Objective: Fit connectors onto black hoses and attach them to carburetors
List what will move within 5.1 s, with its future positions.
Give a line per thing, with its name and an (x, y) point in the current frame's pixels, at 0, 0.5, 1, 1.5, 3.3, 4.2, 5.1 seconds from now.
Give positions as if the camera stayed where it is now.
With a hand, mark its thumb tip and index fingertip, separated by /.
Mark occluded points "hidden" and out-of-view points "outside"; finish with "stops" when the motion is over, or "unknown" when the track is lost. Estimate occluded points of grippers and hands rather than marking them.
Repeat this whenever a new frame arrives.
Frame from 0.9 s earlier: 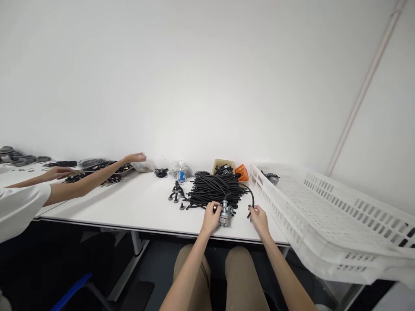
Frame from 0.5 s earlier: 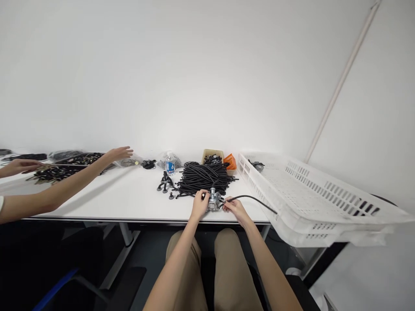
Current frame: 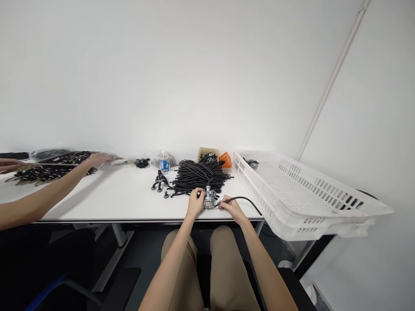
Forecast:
long black rubber hose: (245, 199) (242, 210) (241, 203) (229, 187) hidden hidden hidden
left hand: (203, 191)/(204, 192) (202, 191)/(204, 194) (201, 189)/(202, 189) (198, 189)/(199, 186) (205, 189)/(212, 188) (212, 198)/(211, 187) (211, 198)/(204, 184)
right hand: (219, 203)/(223, 204) (215, 209)/(220, 208) (220, 202)/(219, 200) (215, 198)/(222, 190) (213, 208)/(213, 191) (216, 207)/(215, 190) (219, 198)/(220, 201)

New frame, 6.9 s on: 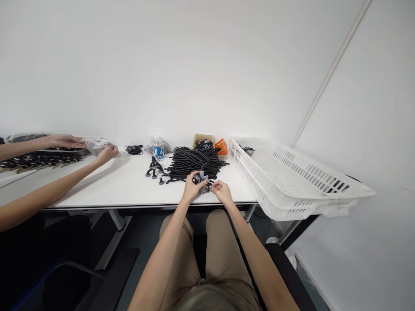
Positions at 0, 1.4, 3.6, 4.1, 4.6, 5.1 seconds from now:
silver metal carburetor: (203, 182) (203, 184) (256, 152) stops
left hand: (206, 181)/(201, 173) (198, 175)/(200, 176) unknown
right hand: (210, 188)/(212, 187) (202, 190)/(207, 177) (256, 150)/(260, 145) (254, 148)/(261, 146) (239, 153)/(232, 151) (188, 185)/(188, 185)

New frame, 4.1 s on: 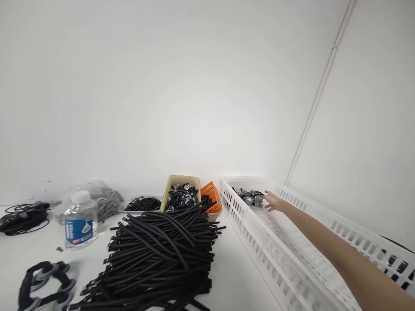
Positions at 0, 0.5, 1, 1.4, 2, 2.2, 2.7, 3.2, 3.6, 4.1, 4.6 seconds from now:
short black connector with grey disc: outside outside outside outside outside outside (27, 258) (32, 259) stops
right hand: (258, 196)/(264, 190) (253, 226)/(240, 219) outside outside outside outside outside outside outside outside outside

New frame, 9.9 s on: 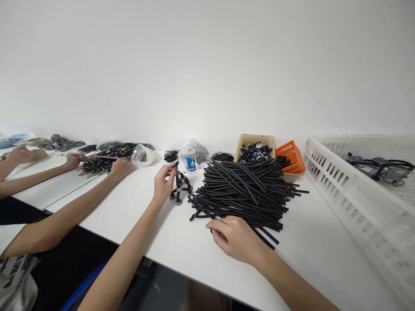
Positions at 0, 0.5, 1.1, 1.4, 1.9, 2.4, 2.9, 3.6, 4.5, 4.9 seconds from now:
short black connector with grey disc: (176, 166) (176, 166) (177, 166) (177, 166) (177, 166) (178, 166) (177, 166) (177, 166) (186, 214) (190, 212)
left hand: (176, 169)/(177, 164) (176, 169)/(176, 163) (177, 169)/(178, 164) (177, 169)/(178, 165) (177, 169)/(177, 165) (176, 169)/(177, 165) (175, 169)/(176, 163) (176, 170)/(175, 163) (184, 217)/(185, 203) (189, 213)/(193, 200)
right hand: (216, 231)/(209, 231) (216, 230)/(209, 231) (216, 231)/(208, 231) (216, 231)/(209, 231) (216, 230)/(209, 231) (216, 230)/(209, 231) (216, 231)/(209, 231) (216, 230)/(209, 231) (236, 204)/(228, 200) (260, 187)/(253, 182)

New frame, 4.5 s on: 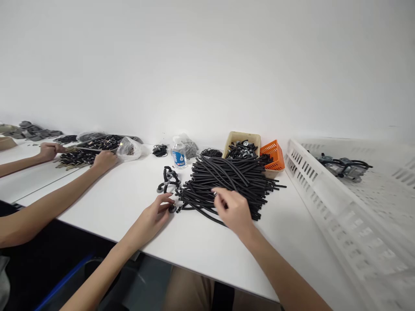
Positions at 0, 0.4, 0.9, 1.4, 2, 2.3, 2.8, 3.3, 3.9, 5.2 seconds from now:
short black connector with grey disc: hidden hidden hidden hidden (156, 147) (155, 159) (159, 162) (162, 163) (163, 164) (159, 162)
left hand: (170, 209)/(172, 197) (175, 205)/(180, 193) (237, 152)/(237, 151) (241, 142)/(241, 143) (149, 142)/(151, 140) (149, 156)/(151, 156) (153, 159)/(154, 159) (157, 159)/(159, 159) (158, 161)/(159, 157) (264, 223)/(254, 219)
right hand: (219, 196)/(212, 193) (242, 181)/(236, 176) (231, 187)/(224, 183) (228, 188)/(222, 185) (226, 190)/(219, 187) (226, 190)/(220, 187) (223, 192)/(217, 189) (223, 192)/(217, 189) (223, 192)/(217, 190) (231, 190)/(223, 184)

